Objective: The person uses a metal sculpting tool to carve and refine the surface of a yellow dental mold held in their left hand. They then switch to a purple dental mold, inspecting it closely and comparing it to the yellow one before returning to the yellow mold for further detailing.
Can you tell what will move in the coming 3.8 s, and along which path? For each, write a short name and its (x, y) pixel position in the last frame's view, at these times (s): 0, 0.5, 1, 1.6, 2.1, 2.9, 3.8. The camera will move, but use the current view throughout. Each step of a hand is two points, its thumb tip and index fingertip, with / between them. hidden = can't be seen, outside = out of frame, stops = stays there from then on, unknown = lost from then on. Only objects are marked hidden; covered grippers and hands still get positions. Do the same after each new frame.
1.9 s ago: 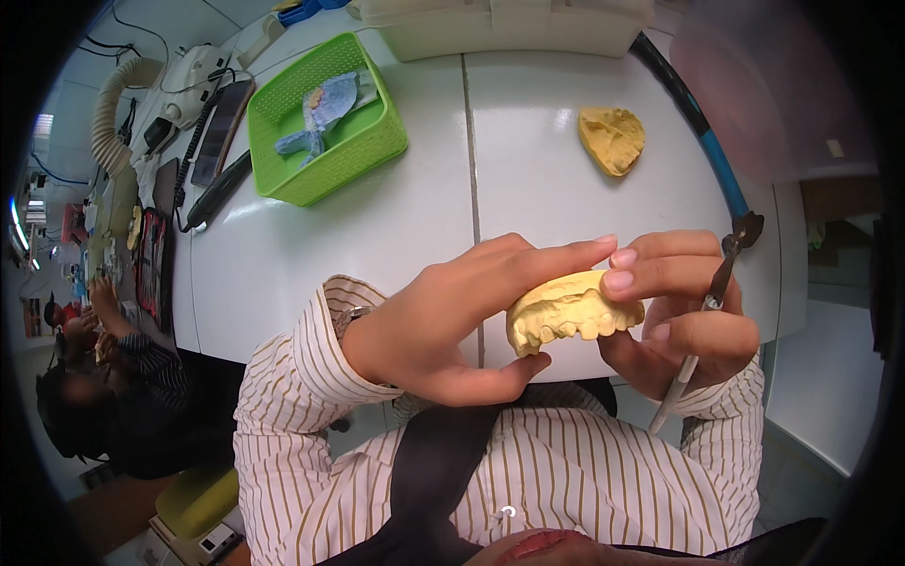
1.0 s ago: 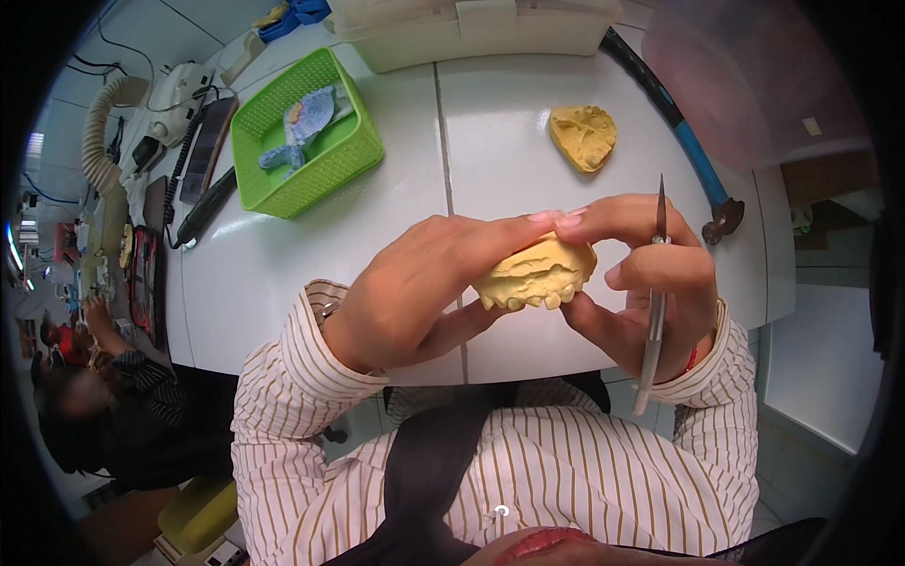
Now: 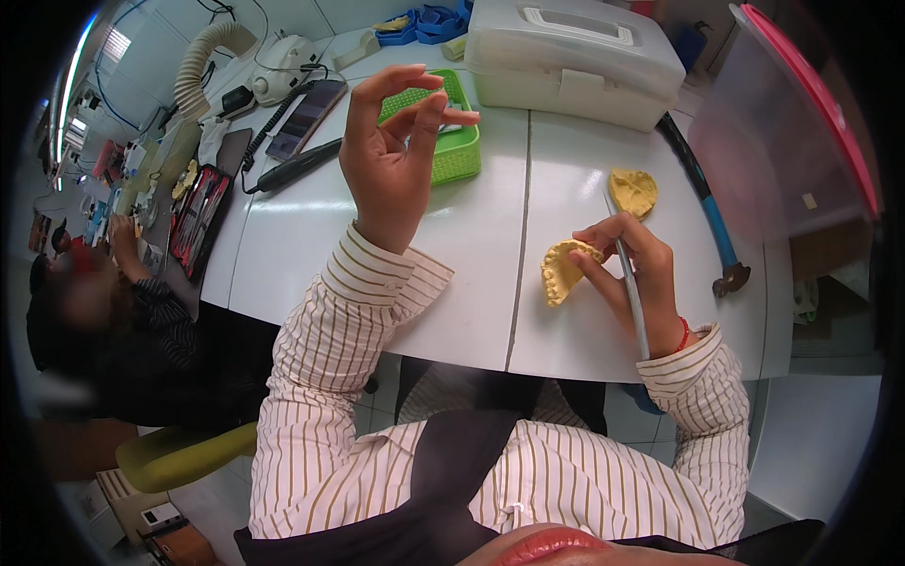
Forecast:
yellow dental mold: (564, 269) (556, 270) (558, 270) (556, 279) (556, 276) (552, 283) (551, 285)
metal sculpting tool: (629, 280) (623, 279) (625, 281) (619, 287) (616, 284) (613, 289) (613, 291)
left hand: (422, 92)/(437, 98) (297, 105)/(280, 87) (336, 119)/(301, 92) (323, 136)/(286, 105) (303, 143)/(284, 114) (311, 122)/(297, 97) (312, 117)/(297, 88)
right hand: (576, 253)/(595, 244) (570, 253)/(590, 246) (572, 252)/(591, 243) (569, 263)/(585, 250) (568, 265)/(583, 250) (563, 270)/(578, 256) (564, 271)/(575, 259)

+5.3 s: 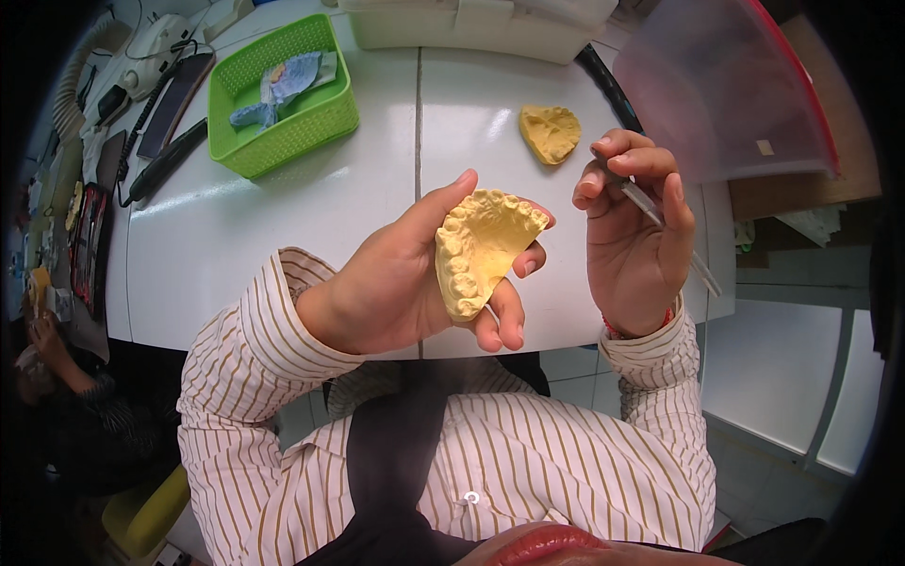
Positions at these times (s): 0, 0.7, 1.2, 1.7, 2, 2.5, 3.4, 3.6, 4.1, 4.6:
yellow dental mold: (484, 248) (504, 255) (465, 257) (462, 258) (509, 242) (492, 239) (491, 238) (490, 237) (490, 237) (497, 242)
metal sculpting tool: (658, 216) (638, 255) (612, 297) (615, 305) (631, 267) (579, 324) (575, 338) (570, 342) (566, 347) (576, 354)
left hand: (459, 165)/(551, 217) (535, 282)/(552, 234) (425, 174)/(525, 261) (447, 175)/(514, 273) (539, 283)/(535, 183) (524, 286)/(502, 195) (529, 299)/(496, 199) (525, 295)/(495, 199) (523, 290)/(493, 200) (533, 294)/(496, 207)
right hand: (693, 182)/(619, 159) (588, 237)/(608, 199) (540, 267)/(547, 262) (543, 271)/(555, 267) (563, 246)/(597, 219) (509, 300)/(523, 291) (506, 308)/(507, 290) (506, 310)/(506, 291) (497, 302)/(503, 296) (502, 318)/(514, 315)

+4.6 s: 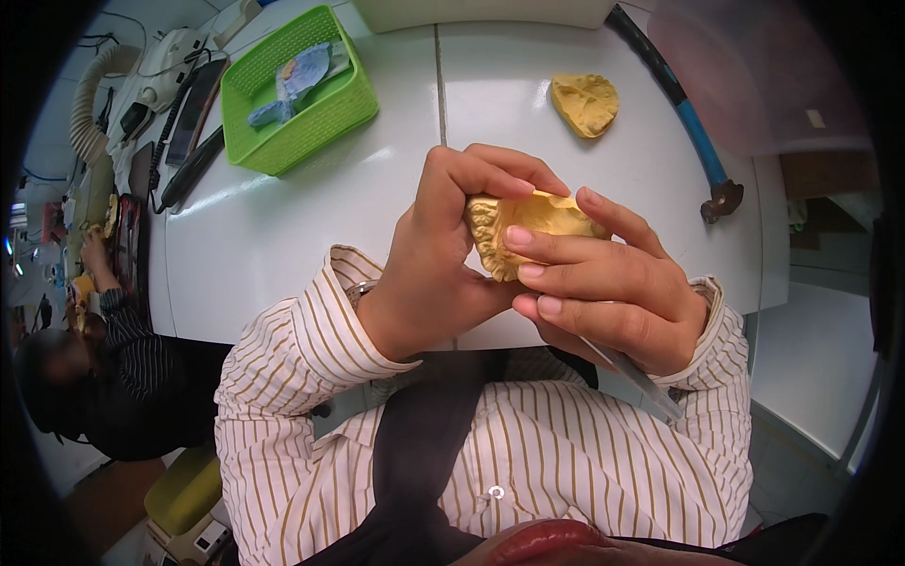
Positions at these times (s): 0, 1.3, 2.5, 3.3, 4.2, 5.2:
metal sculpting tool: (611, 354) hidden (622, 344) (630, 338) (624, 339) (616, 364)
right hand: (532, 310)/(540, 310) (540, 312)/(549, 309) (531, 312)/(551, 306) (534, 304)/(559, 301) (533, 302)/(556, 302) (529, 308)/(551, 314)

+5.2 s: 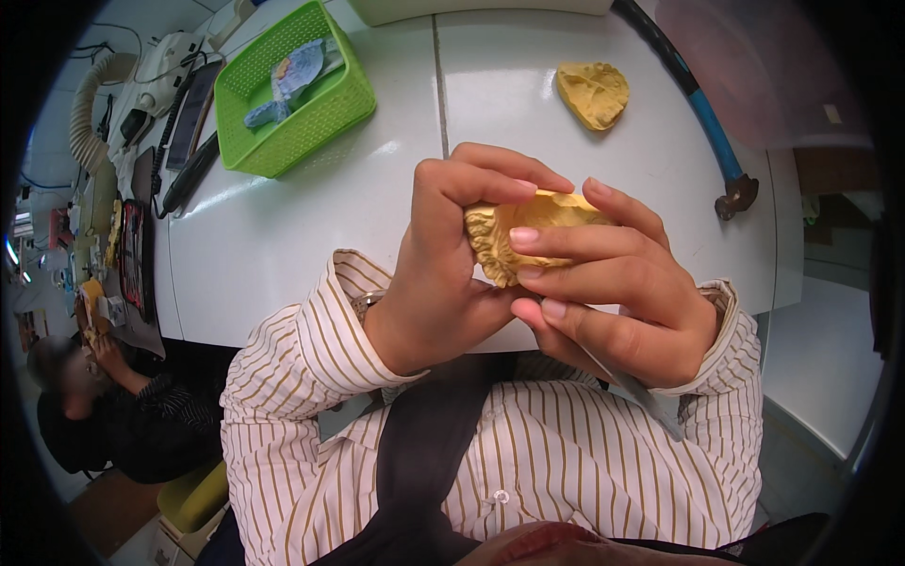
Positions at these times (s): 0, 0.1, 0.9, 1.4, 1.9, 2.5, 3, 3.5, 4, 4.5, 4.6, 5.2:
yellow dental mold: (520, 231) (517, 229) (526, 212) (471, 173) (434, 240) (447, 236) stops
metal sculpting tool: (619, 372) (618, 366) (657, 307) (516, 332) (481, 397) (522, 373) (513, 399) (514, 394) (516, 389) (507, 400) stops
purple dental mold: (297, 68) (297, 68) (297, 68) (297, 68) (297, 68) (297, 68) (274, 83) (275, 85) (271, 90) (254, 89) (235, 88) (208, 513)
left hand: (576, 293)/(520, 192) (575, 289)/(518, 191) (548, 250)/(522, 165) (503, 183)/(491, 97) (463, 141)/(446, 63) (330, 70)/(295, 61) (340, 67)/(316, 47) (334, 69)/(314, 38) (332, 71)/(315, 36) (326, 65)/(303, 23) (319, 58)/(293, 14) (358, 167)/(328, 56)
right hand: (531, 312)/(552, 321) (531, 313)/(557, 319) (581, 258)/(626, 245) (583, 128)/(572, 117) (572, 130)/(559, 118) (561, 131)/(537, 120) (550, 130)/(527, 113) (547, 131)/(523, 114) (545, 131)/(522, 112) (549, 126)/(522, 99) (551, 118)/(526, 87) (387, 110)/(395, 70)

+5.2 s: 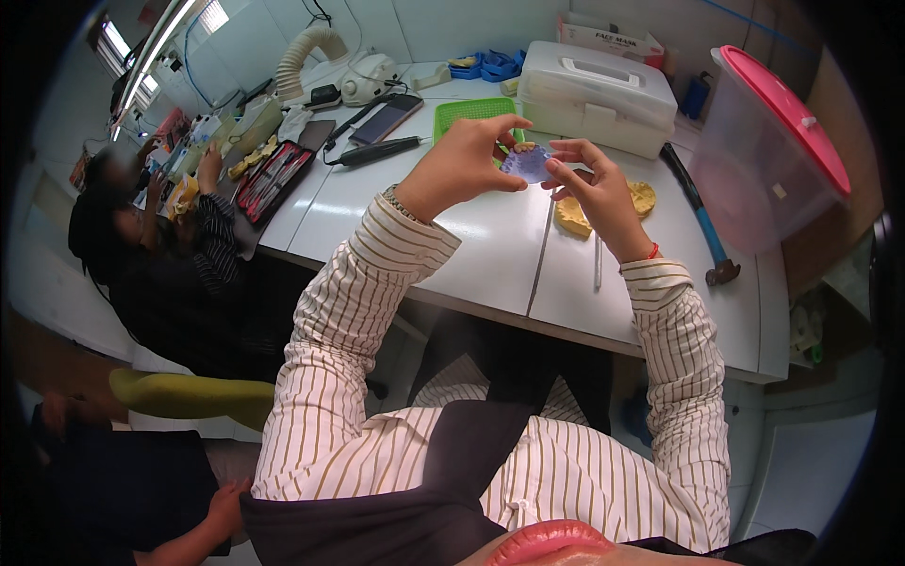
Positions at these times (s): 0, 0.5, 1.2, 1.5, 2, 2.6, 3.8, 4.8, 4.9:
purple dental mold: (527, 164) (546, 180) (557, 165) (550, 163) (541, 166) (538, 168) (525, 173) (530, 197) (530, 198)
left hand: (524, 186)/(528, 130) (537, 160)/(539, 176) (547, 185)/(550, 164) (541, 195)/(546, 158) (537, 196)/(544, 161) (535, 198)/(542, 163) (537, 199)/(542, 171) (539, 189)/(538, 191) (539, 187)/(537, 191)
right hand: (549, 164)/(550, 153) (553, 188)/(553, 172) (555, 188)/(561, 168) (552, 189)/(560, 168) (550, 193)/(558, 172) (549, 193)/(557, 174) (545, 198)/(554, 181) (551, 191)/(555, 189) (549, 194)/(552, 192)

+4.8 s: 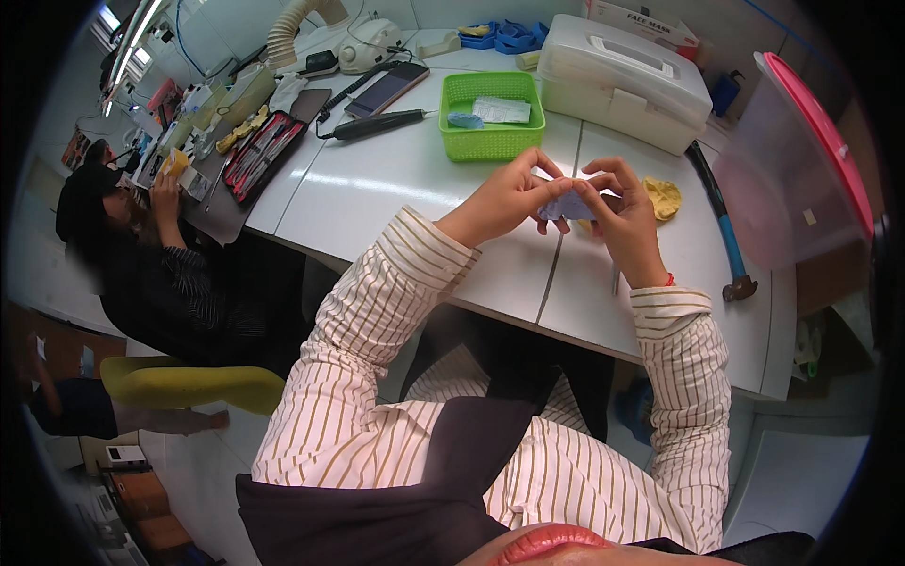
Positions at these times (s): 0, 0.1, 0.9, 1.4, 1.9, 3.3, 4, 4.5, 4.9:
purple dental mold: (566, 204) (565, 206) (578, 202) (571, 201) (578, 197) (594, 219) (589, 213) (582, 234) (579, 232)
left hand: (566, 181)/(562, 182) (566, 180)/(560, 181) (401, 91)/(407, 79) (399, 81)/(398, 68) (430, 61)/(429, 52) (582, 245)/(604, 192) (581, 236)/(598, 190) (570, 255)/(593, 206) (576, 253)/(589, 204)
right hand: (577, 184)/(582, 181) (575, 188)/(578, 184) (591, 186)/(589, 182) (587, 186)/(585, 181) (595, 182)/(593, 177) (593, 241)/(612, 202) (591, 236)/(607, 199) (587, 256)/(602, 214) (594, 231)/(598, 222)

